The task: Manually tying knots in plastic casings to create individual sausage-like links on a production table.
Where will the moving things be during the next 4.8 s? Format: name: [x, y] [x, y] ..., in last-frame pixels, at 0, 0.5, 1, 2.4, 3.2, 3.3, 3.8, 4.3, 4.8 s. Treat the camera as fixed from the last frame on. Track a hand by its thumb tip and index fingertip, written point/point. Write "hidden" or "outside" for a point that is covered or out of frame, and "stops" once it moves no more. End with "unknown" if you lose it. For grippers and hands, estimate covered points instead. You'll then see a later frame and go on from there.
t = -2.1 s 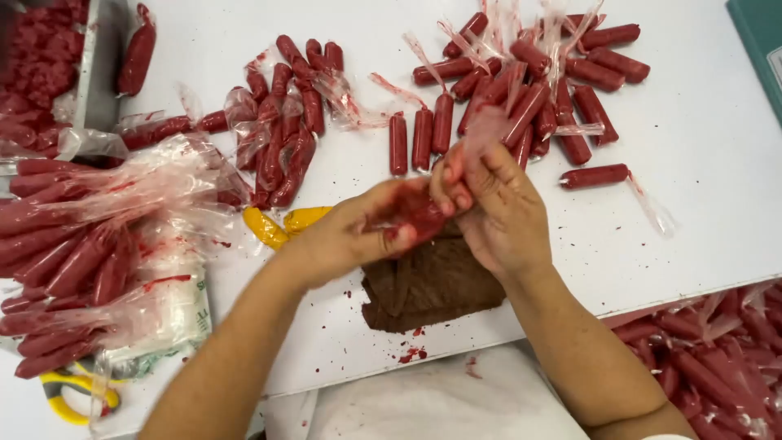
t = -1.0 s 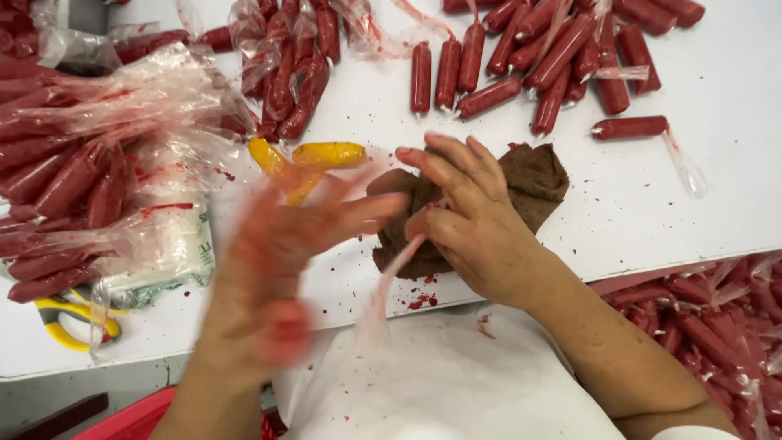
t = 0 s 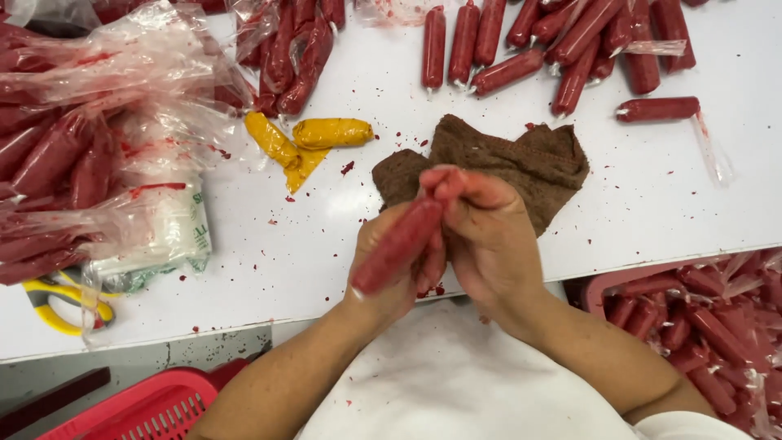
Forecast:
red sausage in plastic casing: [397, 248] [416, 239] [447, 238] [474, 224] [544, 71] stops
red sausage in plastic casing: outside outside outside outside outside [380, 31] [417, 183] [469, 117] [443, 195]
left hand: [429, 212]/[430, 247] [423, 227]/[421, 252] [440, 215]/[435, 218] [444, 136]/[437, 142] outside outside [428, 196]/[406, 98] [483, 114]/[502, 97] outside/[421, 53]
right hand: [449, 204]/[445, 197] [449, 209]/[443, 220] [472, 211]/[449, 214] [458, 185]/[449, 198] [434, 198]/[415, 160] [415, 192]/[409, 105] [523, 62]/[497, 97] [469, 134]/[464, 123] [455, 165]/[425, 165]

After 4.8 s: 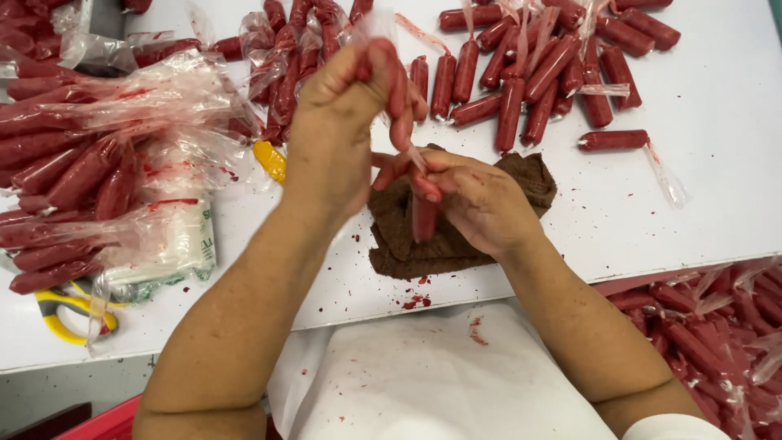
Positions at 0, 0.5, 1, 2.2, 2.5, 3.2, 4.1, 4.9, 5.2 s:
red sausage in plastic casing: [424, 210] [403, 254] [207, 238] hidden hidden hidden hidden hidden hidden
red sausage in plastic casing: hidden hidden hidden [326, 20] [407, 147] [421, 228] [376, 221] [121, 173] [6, 176]
left hand: [387, 52]/[399, 96] [377, 94]/[377, 93] [158, 199]/[192, 213] [328, 3]/[335, 27] [411, 37]/[417, 31] [395, 27]/[390, 41] [388, 222]/[379, 193] [104, 137]/[80, 95] [367, 72]/[373, 72]
right hand: [434, 186]/[408, 186] [406, 215]/[412, 223] [356, 269]/[323, 205] [410, 204]/[390, 205] [432, 81]/[407, 56] [423, 191]/[433, 210] [382, 191]/[340, 169] [410, 205]/[391, 198] [420, 197]/[400, 194]

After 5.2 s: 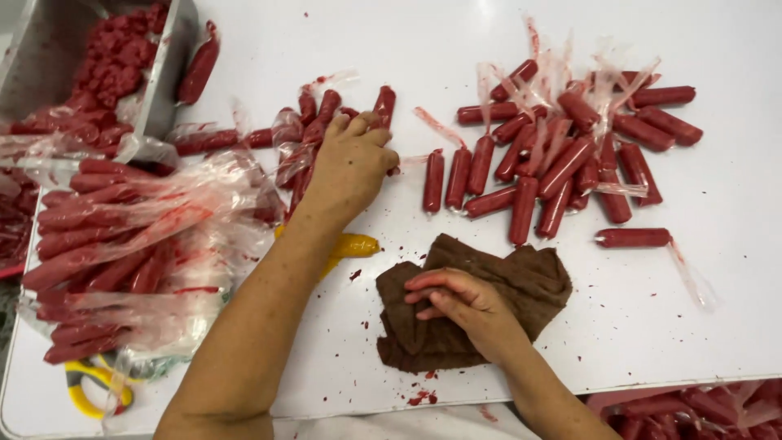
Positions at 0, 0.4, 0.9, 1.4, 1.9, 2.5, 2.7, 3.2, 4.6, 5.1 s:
red sausage in plastic casing: [382, 112] [439, 283] [424, 293] [417, 317] [418, 289] [440, 276] [469, 347] [414, 298] [435, 299] [558, 247]
left hand: [389, 163]/[395, 163] [428, 205]/[462, 176] [444, 254]/[429, 278] [389, 195]/[384, 198] [261, 199]/[356, 190] [403, 367]/[426, 352] [397, 388]/[412, 388] [441, 322]/[452, 346] [446, 314]/[457, 312] [417, 219]/[422, 192]
right hand: [433, 293]/[413, 287] [438, 237]/[426, 202] [433, 302]/[437, 315] [428, 295]/[435, 307] [406, 296]/[414, 307] [442, 334]/[436, 320] [480, 353]/[465, 340] [447, 300]/[445, 296] [431, 319]/[434, 295] [577, 209]/[551, 229]

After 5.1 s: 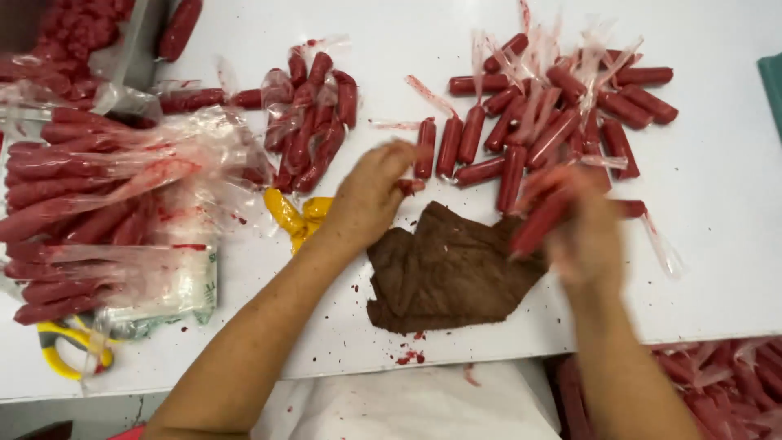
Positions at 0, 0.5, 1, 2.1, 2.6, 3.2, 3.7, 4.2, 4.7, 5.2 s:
red sausage in plastic casing: [544, 220] [648, 189] stops
red sausage in plastic casing: [320, 159] [362, 210] [404, 260] [434, 273] [418, 285] [423, 320] [430, 310] [412, 298] [409, 336] [433, 301]
red sausage in plastic casing: hidden hidden [381, 205] [371, 220] stops
left hand: [413, 184]/[420, 156] [361, 109]/[348, 99] [399, 269]/[396, 247] [451, 206]/[444, 194] [356, 283]/[393, 298] [397, 309]/[417, 314] [409, 288]/[396, 294] [390, 353]/[404, 364] [422, 311]/[430, 332] [423, 291]/[417, 286]
right hand: [569, 173]/[543, 194] [453, 278]/[437, 266] [441, 229]/[428, 212] [439, 261]/[434, 270] [418, 287]/[412, 294] [442, 330]/[435, 321] [436, 297]/[448, 322] [391, 345]/[384, 334] [448, 317]/[449, 319] [444, 296]/[440, 302]

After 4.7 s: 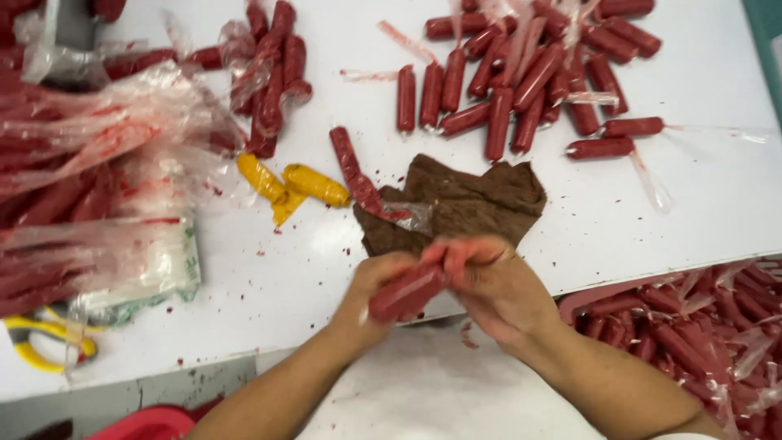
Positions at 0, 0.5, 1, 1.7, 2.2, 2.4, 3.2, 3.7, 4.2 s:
red sausage in plastic casing: [407, 292] [437, 250] [433, 271] [434, 235] [493, 188] [575, 67] [598, 85] stops
red sausage in plastic casing: [357, 177] [357, 177] [357, 177] [357, 177] [357, 177] [357, 177] [403, 225] [416, 226] [428, 223]
left hand: [418, 267]/[428, 287] [418, 244]/[411, 240] [444, 269]/[427, 251] [437, 223]/[450, 219] [374, 143]/[403, 114] [319, 164]/[380, 140] [388, 218]/[411, 139] [406, 134]/[433, 153] [452, 120]/[455, 126]
right hand: [446, 269]/[447, 271] [439, 249]/[436, 255] [440, 274]/[432, 260] [434, 240]/[458, 211] [504, 142]/[482, 153] [564, 102]/[596, 30] [396, 192]/[392, 215] [438, 186]/[422, 189] [441, 223]/[418, 223]

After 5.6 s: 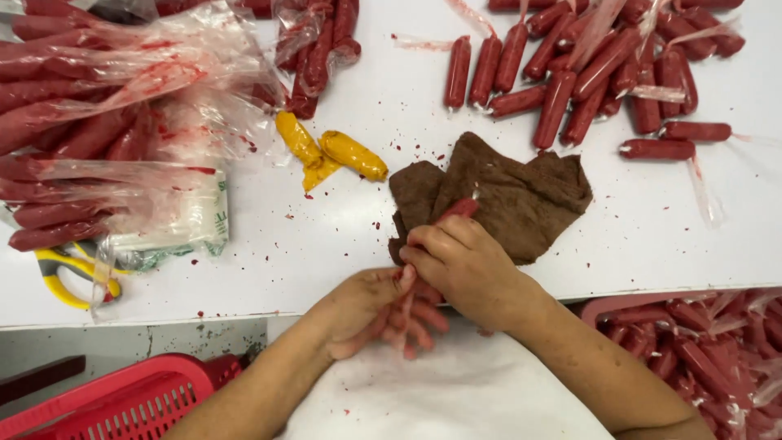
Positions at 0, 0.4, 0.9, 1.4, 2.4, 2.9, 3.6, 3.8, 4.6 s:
red sausage in plastic casing: [450, 222] [464, 304] [416, 244] [448, 243] [485, 191] [487, 186] [474, 195] [474, 192] [464, 248]
yellow tape-wrapped pricking tool: [298, 138] [298, 138] [298, 138] [298, 138] [468, 198] [476, 189] [423, 229] [447, 236] [305, 222]
left hand: [417, 267]/[439, 299] [426, 361]/[443, 366] [454, 249]/[459, 260] [459, 249]/[454, 276] [483, 217]/[466, 185] [486, 205]/[475, 171] [420, 245]/[419, 220] [443, 247]/[451, 225] [482, 251]/[453, 222]
right hand: [413, 264]/[407, 252] [491, 355]/[481, 364] [472, 223]/[470, 214] [477, 244]/[479, 258] [495, 182]/[500, 177] [500, 175]/[503, 169] [506, 166]/[506, 156] [506, 167]/[505, 157] [488, 231]/[461, 232]

